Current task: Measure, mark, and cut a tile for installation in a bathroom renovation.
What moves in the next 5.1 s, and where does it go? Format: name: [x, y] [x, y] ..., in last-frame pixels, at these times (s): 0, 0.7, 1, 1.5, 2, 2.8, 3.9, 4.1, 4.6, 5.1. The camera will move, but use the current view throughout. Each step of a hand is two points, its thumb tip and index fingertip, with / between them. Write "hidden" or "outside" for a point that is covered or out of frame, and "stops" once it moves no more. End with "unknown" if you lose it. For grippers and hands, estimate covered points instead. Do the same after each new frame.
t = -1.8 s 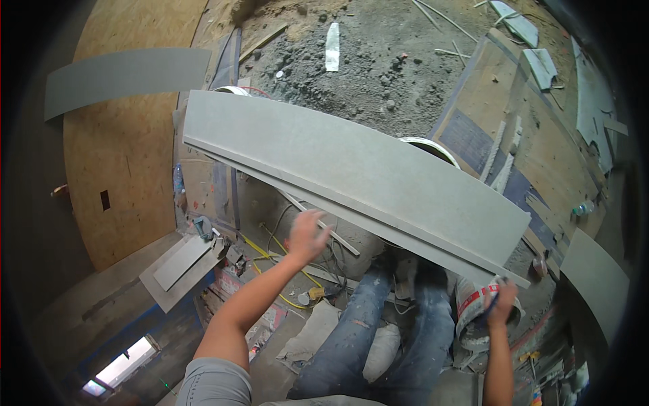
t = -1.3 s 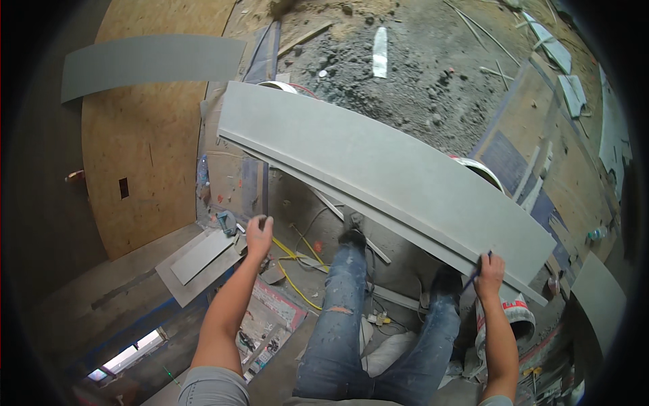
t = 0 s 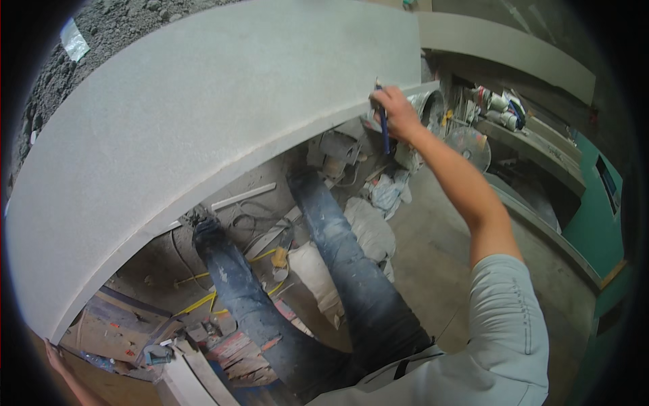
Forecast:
long narrow gray tile strip: [208, 187] [205, 171] [215, 178] [291, 131] [345, 114] [264, 147] [217, 169] [277, 124] [333, 133] [272, 105]
blue carpenter pencil: [383, 120] [384, 118] [388, 122] [387, 118] [400, 119] [395, 120] [404, 127] [365, 111] [389, 123] [386, 121]
right hand: [379, 113]/[374, 97] [377, 109]/[372, 95] [386, 110]/[379, 97] [384, 115]/[384, 100] [395, 108]/[398, 100] [391, 112]/[395, 104] [400, 121]/[391, 104] [369, 105]/[359, 88] [386, 114]/[384, 105] [385, 112]/[383, 104]

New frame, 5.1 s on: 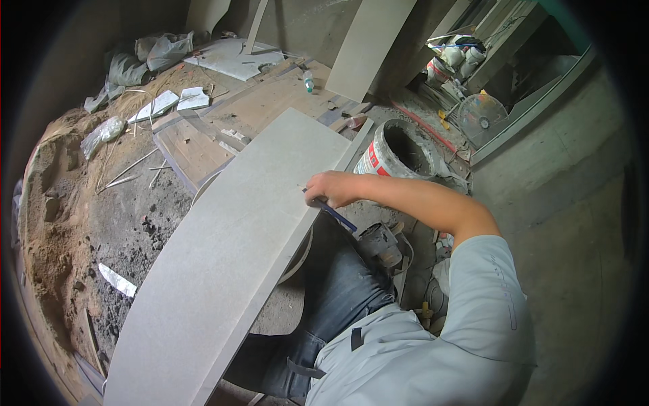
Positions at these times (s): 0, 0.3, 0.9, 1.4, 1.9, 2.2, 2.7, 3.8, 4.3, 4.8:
long narrow gray tile strip: [280, 264] [281, 263] [278, 266] [279, 268] [280, 264] [281, 260] [294, 242] [327, 185] stops
blue carpenter pencil: [333, 212] [332, 212] [331, 211] [333, 212] [330, 212] [328, 213] [330, 211] [374, 123] [381, 128] [381, 130]
right hand: [325, 207]/[316, 206] [325, 209]/[317, 206] [325, 208]/[318, 206] [327, 207]/[320, 206] [325, 207]/[317, 206] [326, 205]/[318, 205] [324, 204]/[319, 202] [361, 137]/[358, 136] [365, 141]/[365, 139] [365, 143]/[364, 140]

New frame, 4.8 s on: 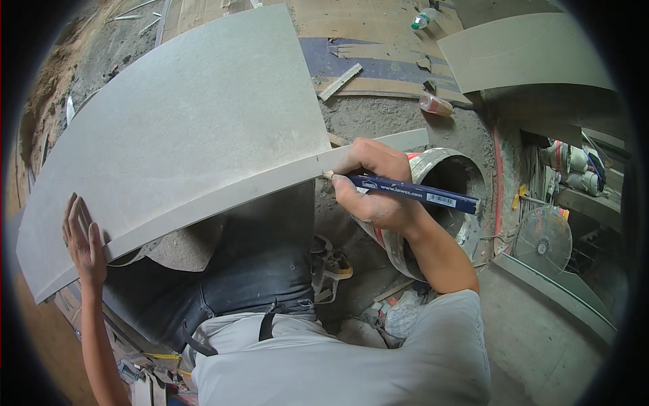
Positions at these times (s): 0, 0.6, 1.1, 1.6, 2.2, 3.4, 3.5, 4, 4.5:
long narrow gray tile strip: [185, 213] [186, 211] [185, 211] [188, 209] [196, 210] [223, 214] [187, 207] [220, 214] [212, 210]
blue carpenter pencil: [404, 190] [399, 204] [397, 204] [398, 201] [396, 202] [403, 205] [405, 205] [388, 220] [385, 221]
right hand: [341, 182]/[344, 176] [341, 182]/[345, 179] [339, 183]/[345, 178] [339, 183]/[345, 178] [340, 182]/[344, 178] [345, 186]/[344, 178] [343, 186]/[342, 179] [339, 188]/[339, 185] [338, 190]/[341, 191]

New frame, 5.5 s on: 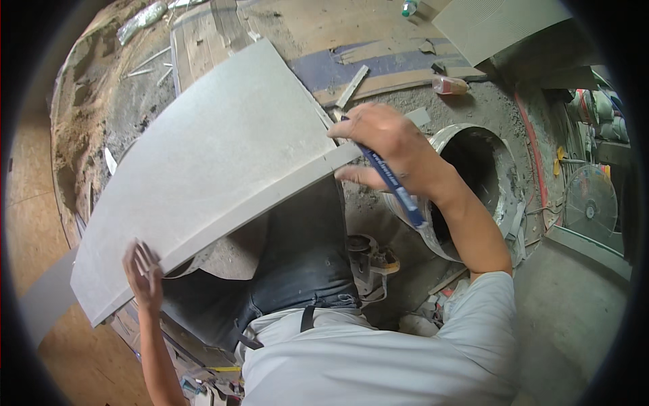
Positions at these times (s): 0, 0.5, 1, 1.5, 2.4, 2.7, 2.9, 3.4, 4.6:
long narrow gray tile strip: [218, 225] [235, 274] [222, 150] [268, 115] [278, 113] [292, 123] [290, 123] [304, 146] [287, 122]
blue carpenter pencil: [383, 171] [478, 248] [436, 333] [412, 336] [434, 335] [448, 327] [439, 328] [397, 262] [362, 219]
left hand: [151, 263]/[134, 244] [131, 302]/[124, 288] [205, 155]/[208, 141] [265, 128]/[277, 116] [264, 108]/[269, 81] [271, 112]/[282, 76] [271, 122]/[279, 79] [279, 129]/[261, 70] [282, 133]/[260, 69]
right hand: [345, 168]/[340, 131] [437, 234]/[440, 206] [419, 322]/[422, 307] [401, 327]/[408, 312] [405, 339]/[398, 327] [419, 335]/[409, 334] [413, 335]/[407, 334] [369, 254]/[378, 224] [327, 206]/[333, 186]

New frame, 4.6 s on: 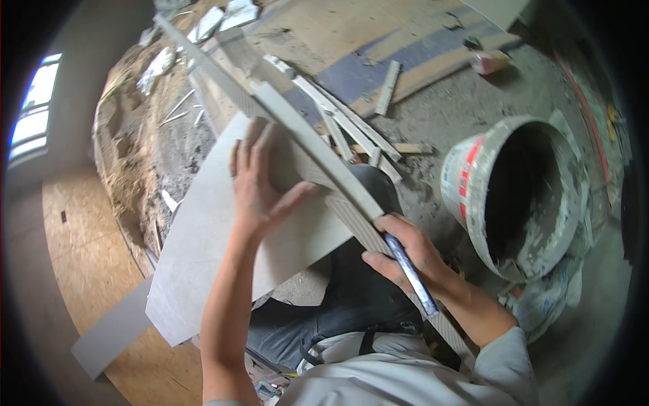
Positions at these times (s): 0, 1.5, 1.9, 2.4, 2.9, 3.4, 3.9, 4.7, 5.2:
long narrow gray tile strip: [314, 179] [300, 158] [301, 160] [311, 174] [319, 180] [317, 177] [310, 167] hidden hidden
blue carpenter pencil: [407, 268] [405, 268] [405, 269] [405, 270] [408, 271] [409, 270] [350, 74] [282, 46] [287, 46]
right hand: [369, 260]/[376, 236] [369, 260]/[375, 234] [370, 260]/[375, 233] [369, 258]/[374, 231] [368, 259]/[373, 233] [368, 260]/[375, 235] [301, 90]/[298, 87] [256, 75]/[262, 76] [256, 73]/[261, 73]

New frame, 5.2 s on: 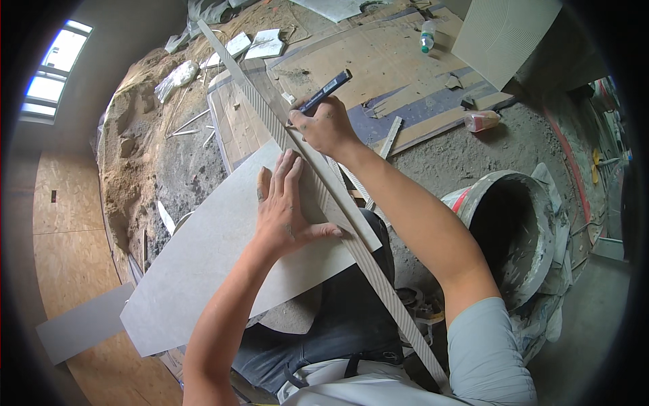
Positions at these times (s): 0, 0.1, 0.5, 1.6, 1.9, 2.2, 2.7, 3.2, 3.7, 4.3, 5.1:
long narrow gray tile strip: hidden hidden [329, 211] [333, 214] [334, 215] [308, 185] [88, 132] hidden hidden hidden outside
blue carpenter pencil: [320, 95] [318, 97] [312, 93] [467, 295] [414, 322] [405, 320] outside hidden hidden [102, 403] hidden
right hand: [291, 113]/[294, 113] [291, 115]/[295, 116] [290, 116]/[292, 114] [426, 287]/[424, 280] [388, 319]/[403, 290] [390, 314]/[406, 297] outside unknown

